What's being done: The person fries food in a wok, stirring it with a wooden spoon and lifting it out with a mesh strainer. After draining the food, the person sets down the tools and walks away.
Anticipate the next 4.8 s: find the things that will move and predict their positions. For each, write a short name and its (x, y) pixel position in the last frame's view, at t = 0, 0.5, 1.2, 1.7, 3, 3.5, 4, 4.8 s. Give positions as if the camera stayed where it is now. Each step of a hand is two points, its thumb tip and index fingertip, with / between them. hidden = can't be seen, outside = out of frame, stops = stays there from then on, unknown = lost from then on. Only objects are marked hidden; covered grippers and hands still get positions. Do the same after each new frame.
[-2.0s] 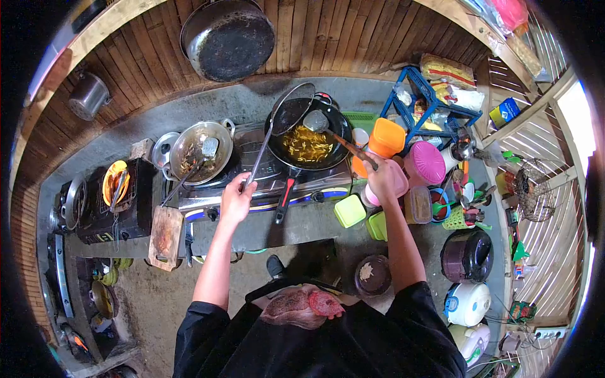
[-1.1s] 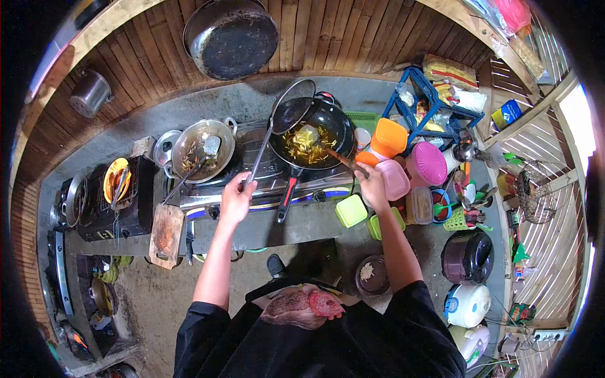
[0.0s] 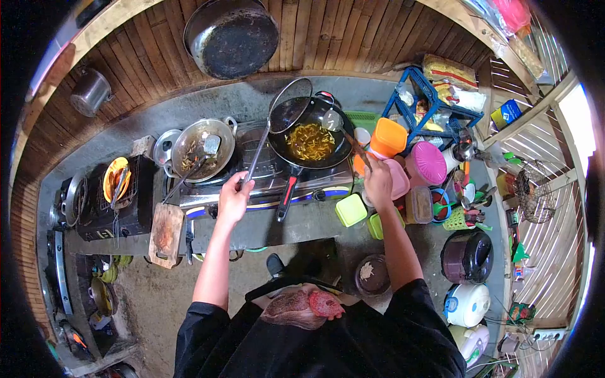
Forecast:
long-handled wire mesh strainer: (283, 112) (284, 111) (287, 113) (286, 114) (297, 115) (289, 113) (293, 117) (285, 118)
metal spoon with wooden handle: (350, 140) (334, 156) (334, 152) (329, 150) (342, 138) (345, 137) (349, 136) (355, 139)
left hand: (252, 182)/(248, 174) (254, 182)/(250, 174) (254, 182)/(250, 174) (254, 183)/(250, 176) (265, 190)/(261, 181) (258, 187)/(254, 178) (260, 190)/(256, 180) (254, 189)/(250, 180)
right hand: (367, 166)/(370, 155) (358, 172)/(360, 164) (350, 170)/(353, 162) (350, 170)/(352, 161) (362, 166)/(365, 154) (365, 166)/(368, 154) (368, 164)/(371, 154) (371, 168)/(374, 155)

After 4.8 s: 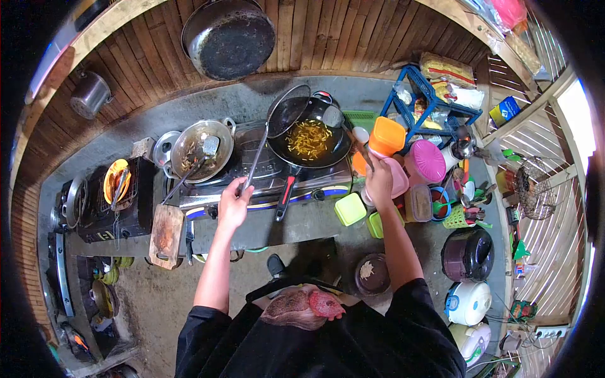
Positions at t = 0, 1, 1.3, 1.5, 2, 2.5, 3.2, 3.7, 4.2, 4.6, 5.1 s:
long-handled wire mesh strainer: (282, 117) (287, 115) (303, 119) (291, 119) (297, 119) (282, 121) (282, 118) stops
metal spoon with wooden handle: (352, 138) (337, 143) (333, 141) (338, 144) (337, 145) (350, 140) (332, 161) (348, 138) (329, 154) (331, 153) (350, 145)
left hand: (252, 188)/(247, 179) (253, 188)/(250, 180) (264, 193)/(261, 183) (259, 190)/(255, 181) (261, 191)/(257, 182) (253, 188)/(248, 180) stops
right hand: (368, 166)/(371, 154) (356, 164)/(358, 155) (355, 161)/(356, 151) (358, 164)/(360, 155) (359, 166)/(361, 156) (368, 165)/(370, 153) (357, 174)/(357, 168) (368, 165)/(369, 154) (350, 169)/(353, 161) (355, 172)/(354, 164) (369, 171)/(370, 159)

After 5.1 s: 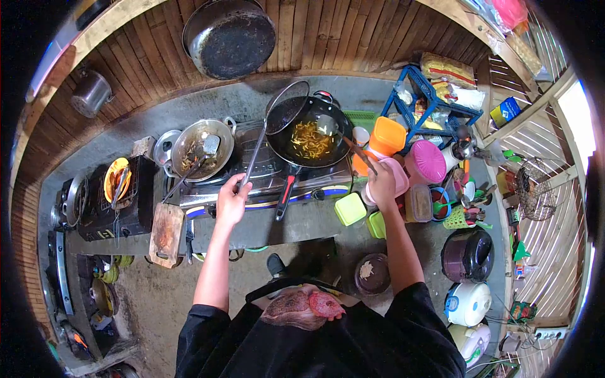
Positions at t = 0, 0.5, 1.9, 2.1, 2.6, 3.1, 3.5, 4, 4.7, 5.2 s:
long-handled wire mesh strainer: (280, 114) (282, 114) (283, 111) (282, 110) (281, 111) (280, 114) (281, 112) (280, 110) (297, 115) (308, 118)
metal spoon with wooden handle: (350, 145) (338, 161) (338, 149) (329, 158) (337, 147) (350, 141) (336, 162) (334, 153) (343, 144) (344, 144)
left hand: (250, 185)/(246, 177) (251, 185)/(247, 176) (253, 181)/(249, 174) (252, 180)/(248, 174) (251, 182)/(248, 174) (250, 183)/(246, 175) (251, 182)/(248, 174) (251, 182)/(247, 173) (264, 185)/(261, 176) (266, 190)/(264, 180)
right hand: (370, 171)/(370, 159) (364, 173)/(363, 165) (361, 168)/(362, 159) (353, 170)/(354, 161) (362, 168)/(362, 158) (371, 171)/(370, 157) (362, 172)/(361, 166) (360, 168)/(358, 162) (364, 163)/(366, 154) (364, 161)/(366, 155)

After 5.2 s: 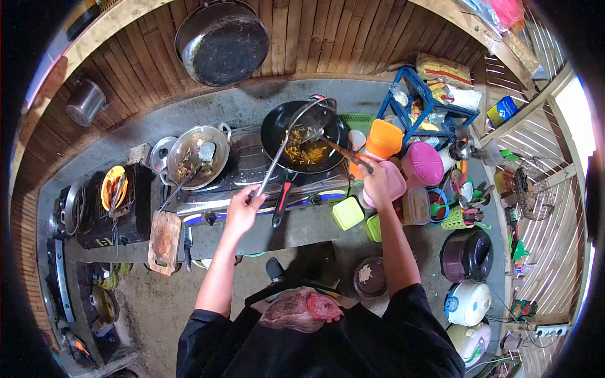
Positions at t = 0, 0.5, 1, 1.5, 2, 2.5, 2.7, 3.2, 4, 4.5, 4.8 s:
long-handled wire mesh strainer: (302, 124) (283, 119) (283, 118) (282, 113) (292, 120) (294, 122) (282, 122) (276, 120) (268, 115) (288, 120) (285, 119)
metal spoon with wooden handle: (340, 149) (349, 143) (326, 161) (334, 148) (337, 149) (338, 149) (341, 147) (348, 156) (333, 158) (335, 140) (336, 136)
left hand: (263, 197)/(260, 188) (252, 192)/(250, 183) (252, 191)/(249, 182) (253, 189)/(249, 179) (259, 193)/(256, 184) (257, 193)/(254, 183) (253, 190)/(250, 182) (248, 189)/(244, 181) (245, 185)/(241, 177) (262, 183)/(260, 177) (261, 182)/(259, 177)
right hand: (361, 166)/(363, 160) (367, 168)/(368, 154) (345, 172)/(347, 164) (357, 171)/(359, 161) (358, 168)/(360, 159) (359, 168)/(362, 159) (363, 169)/(365, 159) (369, 173)/(371, 164) (361, 169)/(360, 166) (362, 166)/(363, 153) (362, 171)/(359, 156)

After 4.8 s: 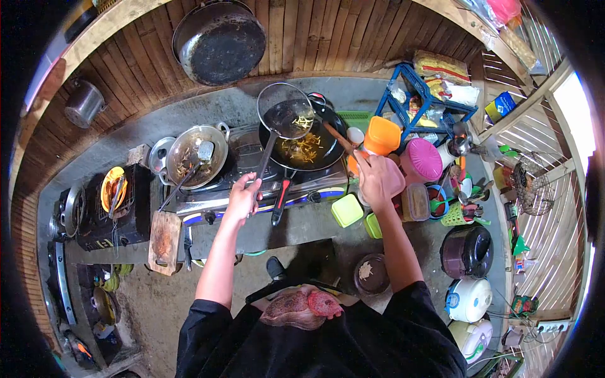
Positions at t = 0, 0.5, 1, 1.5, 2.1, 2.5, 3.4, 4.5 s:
long-handled wire mesh strainer: (283, 117) (283, 118) (274, 116) (274, 115) (267, 117) (272, 119) (279, 120) (270, 113)
metal spoon with wooden handle: (334, 133) (340, 127) (349, 140) (329, 159) (335, 157) (348, 136) (337, 132) (328, 151)
right hand: (360, 167)/(358, 153) (365, 168)/(363, 152) (365, 169)/(369, 155) (354, 172)/(356, 166) (361, 170)/(360, 165) (372, 157)/(375, 149) (362, 166)/(364, 152) (344, 168)/(348, 161)

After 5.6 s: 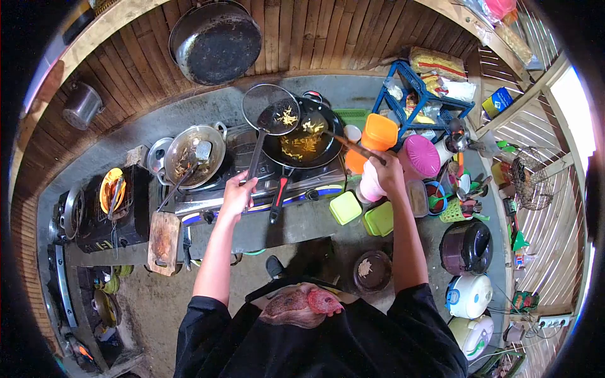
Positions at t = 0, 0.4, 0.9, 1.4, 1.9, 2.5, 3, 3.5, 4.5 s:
metal spoon with wooden handle: (347, 143) (328, 132) (345, 129) (337, 151) (323, 162) (342, 135) (325, 132) (345, 134) (321, 158)
right hand: (372, 158)/(373, 152) (353, 163)/(352, 148) (364, 163)/(368, 149) (357, 171)/(360, 163) (348, 171)/(348, 166) (369, 154)/(371, 146) (351, 164)/(350, 149) (360, 163)/(364, 152) (342, 169)/(343, 163)

